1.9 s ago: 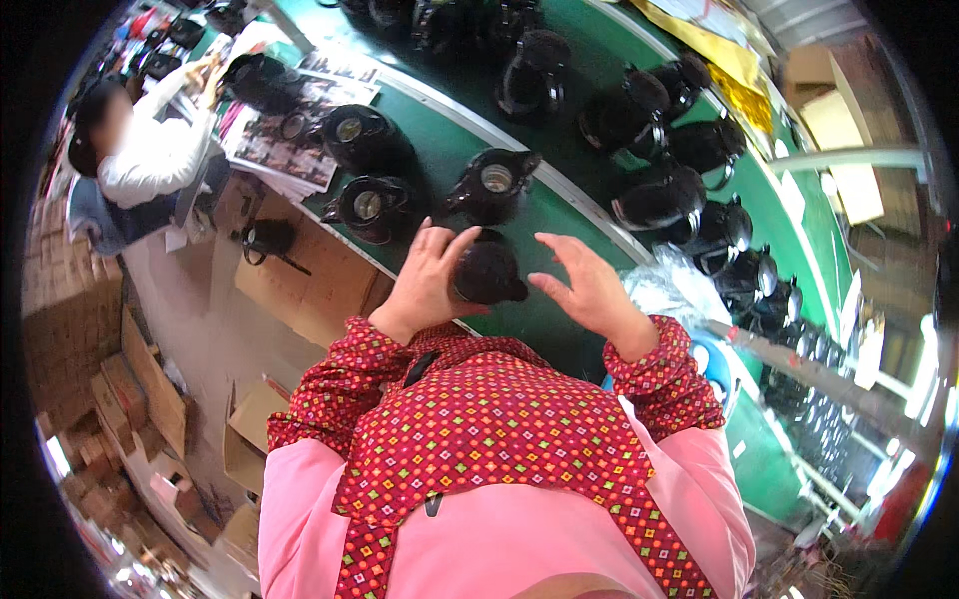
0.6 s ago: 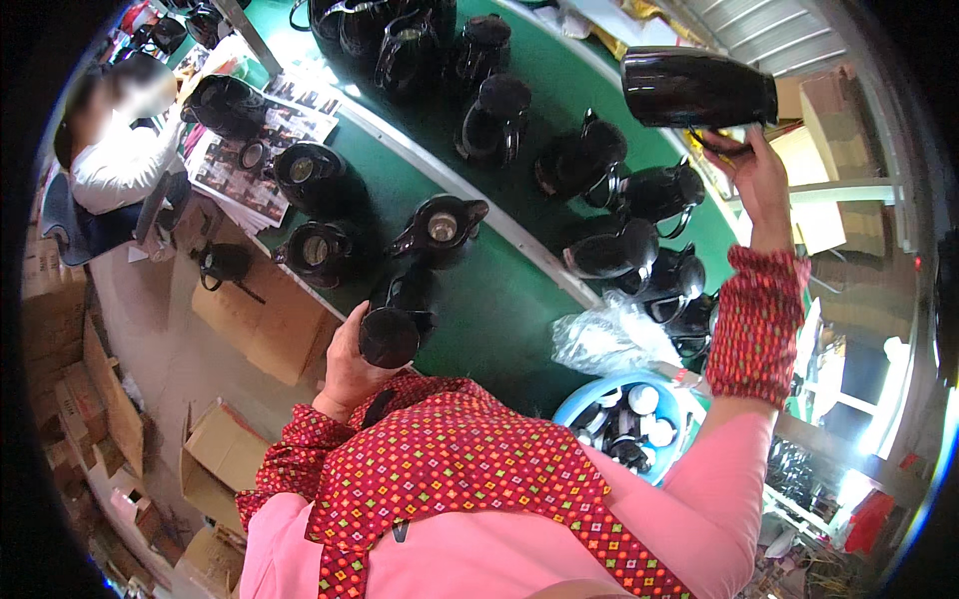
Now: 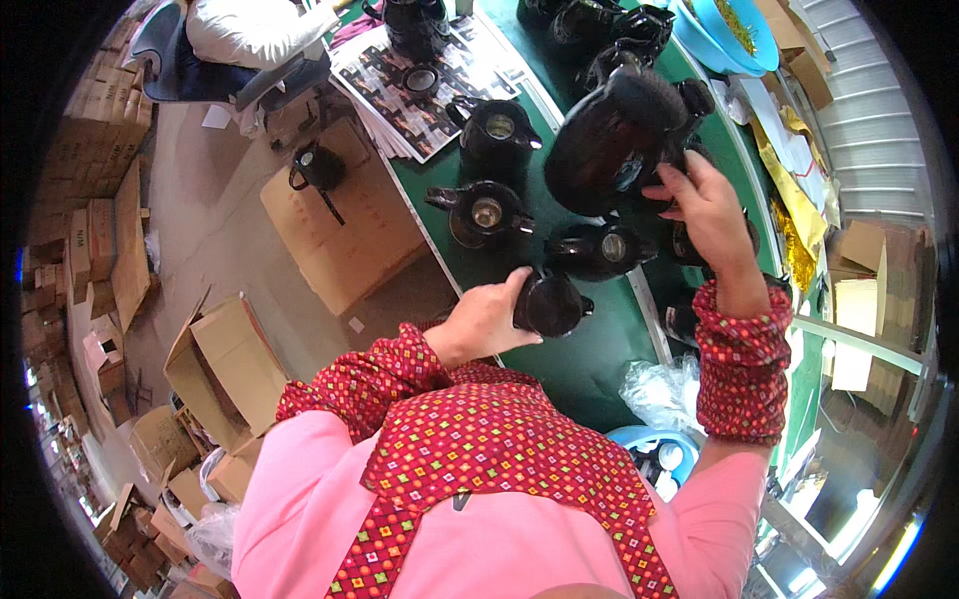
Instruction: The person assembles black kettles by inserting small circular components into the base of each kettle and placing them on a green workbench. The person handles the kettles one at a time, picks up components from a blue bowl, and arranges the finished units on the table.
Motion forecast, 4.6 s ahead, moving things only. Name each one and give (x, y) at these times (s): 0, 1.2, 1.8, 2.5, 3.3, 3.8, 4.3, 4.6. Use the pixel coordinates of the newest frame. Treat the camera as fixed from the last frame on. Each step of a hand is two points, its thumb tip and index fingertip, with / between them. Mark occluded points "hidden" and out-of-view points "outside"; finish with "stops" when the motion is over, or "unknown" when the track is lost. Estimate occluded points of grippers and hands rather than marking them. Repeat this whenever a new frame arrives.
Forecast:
black kettle: (545, 304) (567, 340) (592, 336) (610, 345) (612, 347) (613, 346) (599, 331) (606, 329)
black kettle: (622, 138) (582, 188) stops
black and white kettle lid: (553, 305) (584, 329) (621, 343) (643, 358) (643, 360) (634, 357) (596, 325) (564, 290)
left hand: (533, 339)/(528, 269) (551, 351)/(570, 284) (593, 360)/(613, 306) (605, 371)/(626, 317) (606, 373)/(631, 317) (600, 371)/(625, 315) (572, 350)/(597, 299) (551, 324)/(566, 277)
right hand: (666, 165)/(659, 168) (582, 366)/(580, 302) (641, 365)/(612, 337) (626, 380)/(653, 330) (630, 385)/(661, 334) (613, 382)/(648, 334) (581, 348)/(611, 309) (560, 312)/(612, 294)

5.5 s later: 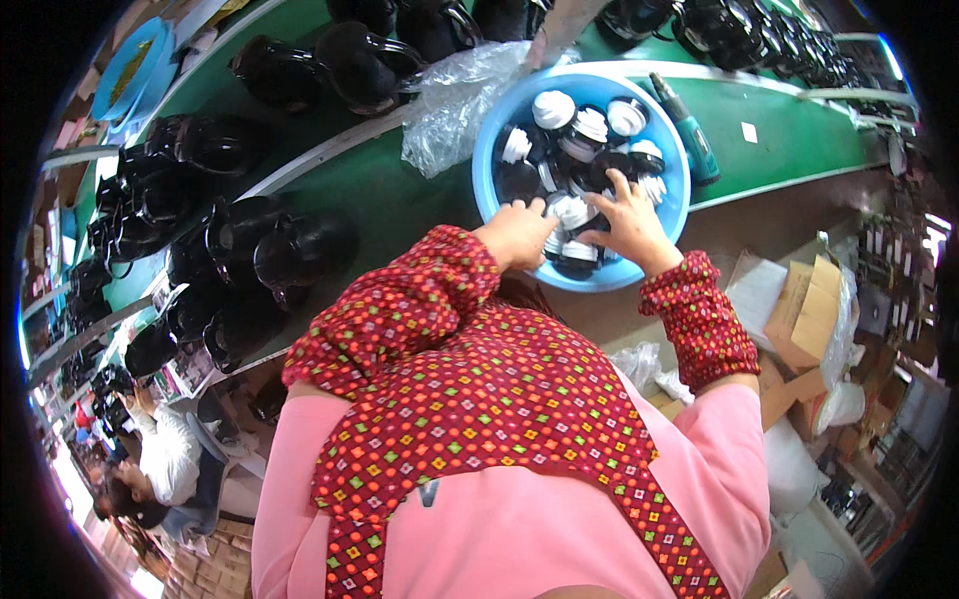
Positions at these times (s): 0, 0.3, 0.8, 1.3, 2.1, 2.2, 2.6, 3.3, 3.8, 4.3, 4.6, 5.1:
black kettle: (247, 232) (247, 232) (247, 232) (247, 232) (247, 232) (247, 232) (247, 232) (247, 232) (247, 232) (384, 116) (382, 118) (377, 122)
black and white kettle lid: (548, 237) (547, 216) (227, 333) (291, 279) (291, 289) (291, 291) stops
black and white kettle lid: (608, 174) (612, 180) (591, 122) (346, 113) hidden hidden hidden (348, 112) (354, 109) (356, 76) (356, 72) (358, 117)
black and white kettle lid: hidden hidden (627, 159) (423, 98) (234, 282) (237, 291) (223, 279) (188, 405) (308, 381) hidden hidden hidden
left hand: (536, 260)/(550, 222) (565, 235)/(545, 208) (224, 319)/(222, 324) (283, 264)/(264, 259) (257, 270)/(234, 261) (257, 278)/(234, 268) (253, 309)/(228, 310) (186, 366)/(179, 374) (320, 370)/(292, 358) (456, 192)/(404, 159) (449, 185)/(392, 157) (450, 179)/(389, 155)
right hand: (589, 237)/(589, 198) (590, 234)/(565, 190) (590, 131)/(588, 95) (354, 114)/(383, 81) (267, 281)/(232, 278) (273, 287)/(231, 292) (238, 231)/(209, 204) (382, 128)/(326, 81) (401, 110)/(323, 93) (389, 80)/(336, 47) (405, 75)/(329, 44) (413, 78)/(334, 121)

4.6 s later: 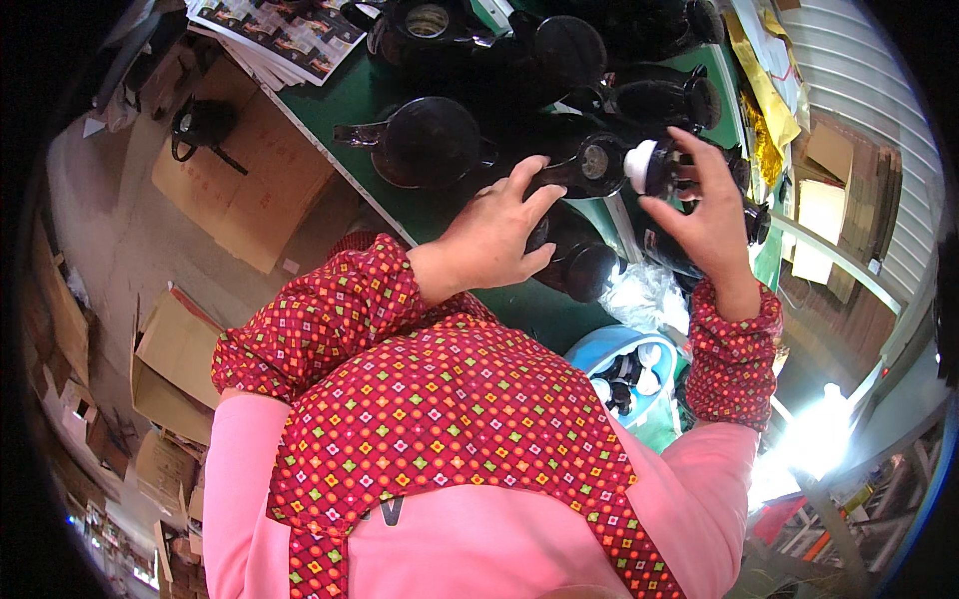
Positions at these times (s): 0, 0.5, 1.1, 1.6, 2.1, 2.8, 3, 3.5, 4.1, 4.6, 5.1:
black kettle: (424, 144) (424, 144) (424, 144) (424, 144) (424, 144) (424, 144) (424, 144) (434, 142) (483, 127) (478, 127) (460, 130)
black and white kettle lid: (433, 141) (433, 141) (433, 141) (433, 141) (433, 141) (433, 141) (433, 141) (478, 122) (532, 116) (527, 115) (498, 120)
black and white kettle lid: (655, 168) (610, 169) (607, 170) (610, 161) (606, 165) (602, 151) (600, 141) (612, 165) stops
left hand: (542, 245)/(558, 191) (548, 245)/(560, 188) (550, 242)/(561, 186) (548, 241)/(557, 185) (545, 238)/(554, 183) (550, 242)/(558, 186) (551, 238)/(559, 184) (431, 196)/(402, 133) (475, 161)/(452, 79) (471, 162)/(446, 78) (460, 166)/(427, 90)
right hand: (647, 200)/(669, 133) (634, 197)/(599, 143) (610, 214)/(614, 124) (621, 180)/(633, 118) (634, 201)/(601, 126) (571, 159)/(608, 115) (573, 138)/(626, 118) (452, 158)/(483, 73) (542, 158)/(483, 72) (528, 159)/(499, 78) (479, 163)/(457, 96)

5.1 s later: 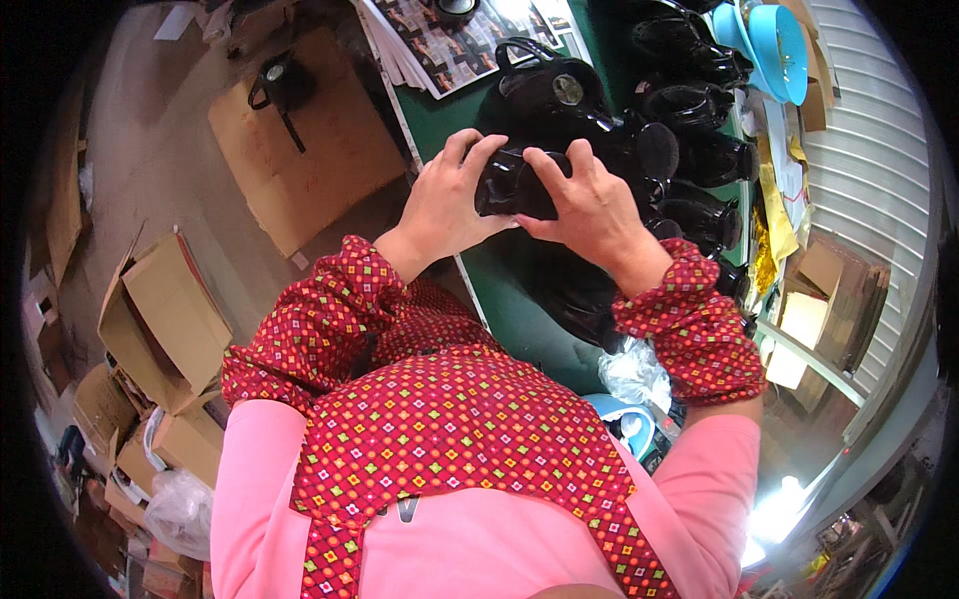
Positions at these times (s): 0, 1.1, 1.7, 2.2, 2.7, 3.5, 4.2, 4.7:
black kettle: (520, 183) (470, 195) stops
black kettle: (551, 97) (551, 97) (551, 97) (523, 119) (518, 62) (235, 178) (248, 36) outside
black and white kettle lid: (545, 184) (515, 180) (515, 180) (515, 180) (515, 180) hidden hidden hidden
black and white kettle lid: hidden hidden (564, 246) (600, 304) (582, 282) (397, 269) (328, 60) (392, 46)
left hand: (505, 214)/(503, 139) (506, 170)/(512, 102) (535, 207)/(569, 161) (504, 143)/(537, 72) (493, 140)/(492, 1) (274, 230)/(248, 118) (264, 76)/(258, 29) outside
right hand: (524, 217)/(529, 153) (625, 167)/(620, 104) (568, 245)/(562, 183) (625, 283)/(595, 244) (629, 242)/(575, 229) (357, 291)/(346, 150) (300, 97)/(303, 12) (344, 70)/(373, 8)

